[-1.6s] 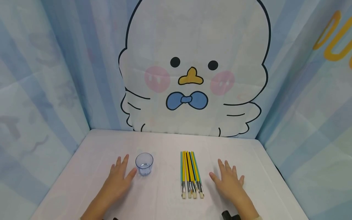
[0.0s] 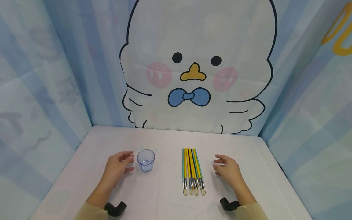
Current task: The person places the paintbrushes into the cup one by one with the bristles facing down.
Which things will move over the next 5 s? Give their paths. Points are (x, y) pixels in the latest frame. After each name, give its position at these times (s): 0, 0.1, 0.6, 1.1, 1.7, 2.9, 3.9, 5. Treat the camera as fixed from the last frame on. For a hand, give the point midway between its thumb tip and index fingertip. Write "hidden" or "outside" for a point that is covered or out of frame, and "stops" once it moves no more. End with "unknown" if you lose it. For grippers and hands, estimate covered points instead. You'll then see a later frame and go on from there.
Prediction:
right hand: (215, 160) (214, 159) (206, 159) (204, 160) (201, 160) (200, 160) (199, 160) (201, 157)

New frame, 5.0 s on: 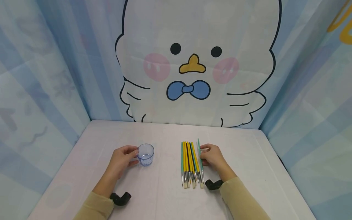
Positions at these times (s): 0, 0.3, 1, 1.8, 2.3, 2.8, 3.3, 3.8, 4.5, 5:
thin green paintbrush: (201, 161) (200, 160) (193, 154) (173, 148) (163, 141) (155, 134) (148, 133) (142, 138) (140, 140) (140, 141)
right hand: (200, 151) (200, 150) (193, 142) (175, 137) (166, 132) (157, 126) (150, 124) (143, 130) (142, 133) (142, 134)

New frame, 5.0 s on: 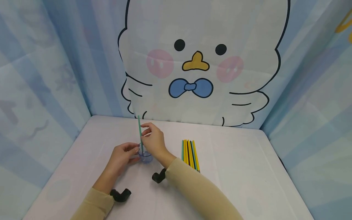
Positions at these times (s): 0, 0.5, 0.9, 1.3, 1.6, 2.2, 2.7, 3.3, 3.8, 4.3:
right hand: (143, 131) (144, 130) (148, 130) (151, 131) (155, 132) (162, 136) (170, 139) (182, 139) (190, 140) (196, 142)

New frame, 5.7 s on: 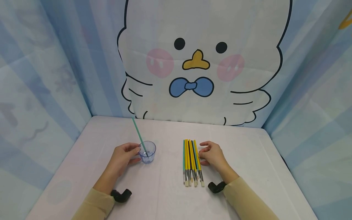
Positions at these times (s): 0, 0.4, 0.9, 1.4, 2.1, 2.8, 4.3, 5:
yellow paintbrush: (199, 163) (199, 163) (199, 162) (199, 162) (200, 161) (199, 160) (187, 149) (178, 143)
right hand: (200, 149) (198, 149) (197, 150) (197, 151) (198, 150) (198, 149) (188, 138) (181, 131)

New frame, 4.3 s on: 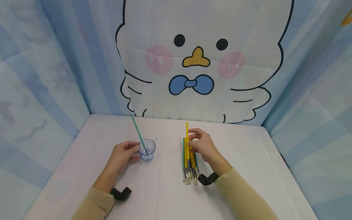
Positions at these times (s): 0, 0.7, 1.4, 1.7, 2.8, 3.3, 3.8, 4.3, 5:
yellow paintbrush: (188, 149) (179, 142) (169, 136) (166, 135) (158, 124) (154, 127) (149, 132) (145, 134) (143, 134)
right hand: (188, 136) (180, 129) (172, 124) (169, 123) (162, 114) (157, 118) (151, 122) (146, 125) (146, 127)

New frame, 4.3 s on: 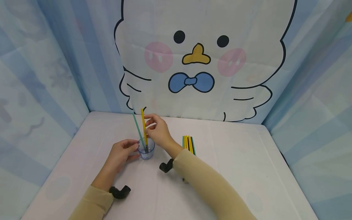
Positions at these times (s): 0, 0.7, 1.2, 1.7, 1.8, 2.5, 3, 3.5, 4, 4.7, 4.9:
right hand: (146, 123) (145, 125) (153, 128) (158, 130) (159, 131) (166, 135) (176, 137) (183, 139) (190, 139) (197, 143) (196, 145)

